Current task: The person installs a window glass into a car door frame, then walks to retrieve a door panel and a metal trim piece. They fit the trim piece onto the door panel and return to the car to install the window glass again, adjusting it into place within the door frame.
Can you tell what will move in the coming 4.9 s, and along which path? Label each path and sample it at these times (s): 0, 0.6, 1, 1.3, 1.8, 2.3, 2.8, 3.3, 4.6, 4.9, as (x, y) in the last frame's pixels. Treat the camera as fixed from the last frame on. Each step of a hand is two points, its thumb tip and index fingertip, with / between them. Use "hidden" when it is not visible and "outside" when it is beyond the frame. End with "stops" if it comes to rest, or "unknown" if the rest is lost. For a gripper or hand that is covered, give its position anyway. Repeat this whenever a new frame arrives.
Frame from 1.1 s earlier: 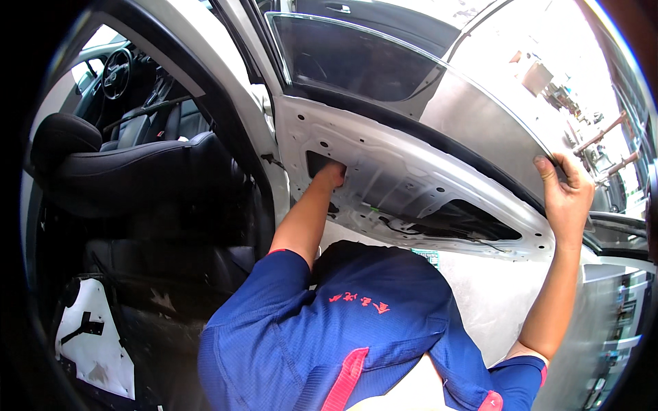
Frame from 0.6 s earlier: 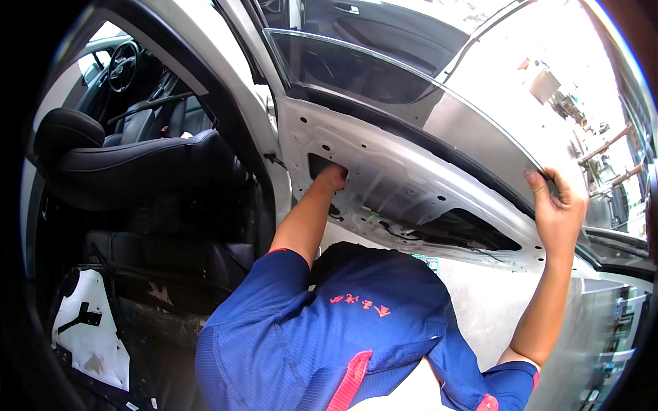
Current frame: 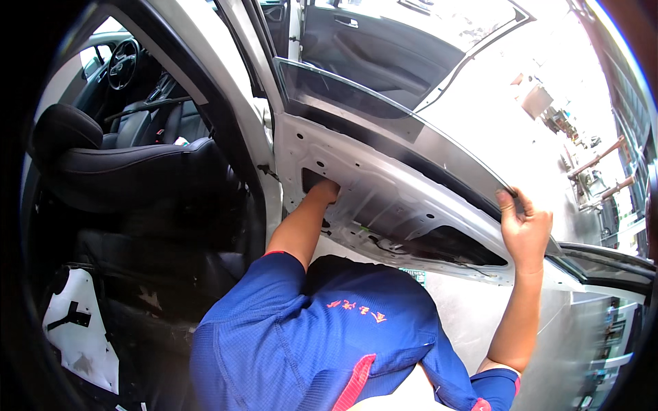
car door window glass: (403, 127) (400, 132) (393, 143) (391, 143) hidden hidden hidden hidden hidden hidden
left hand: (339, 176)/(342, 178) (341, 173)/(345, 175) (343, 167)/(347, 169) (342, 166)/(346, 168) (340, 157)/(345, 160) (335, 189)/(335, 188) (499, 185)/(508, 181) (512, 221)/(509, 199) (515, 179)/(515, 190) (519, 180)/(517, 174)
right hand: (502, 190)/(510, 189) (486, 191)/(493, 189) (470, 190)/(478, 186) (466, 188)/(473, 187) (451, 184)/(458, 187) (456, 179)/(464, 183) (457, 177)/(456, 180) (457, 178)/(455, 173) (429, 232)/(420, 222) (426, 236)/(416, 223)

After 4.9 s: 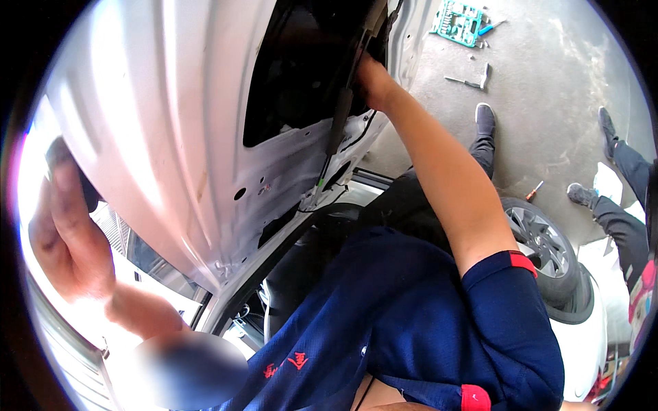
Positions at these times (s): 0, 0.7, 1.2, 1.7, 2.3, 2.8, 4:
left hand: (64, 187)/(68, 142) (116, 252)/(128, 244) (113, 216)/(123, 225) unknown
right hand: (355, 45)/(335, 55) (346, 61)/(344, 57) (352, 62)/(345, 61) (360, 46)/(338, 55) (360, 46)/(339, 59) (361, 44)/(337, 56) (359, 61)/(354, 49)

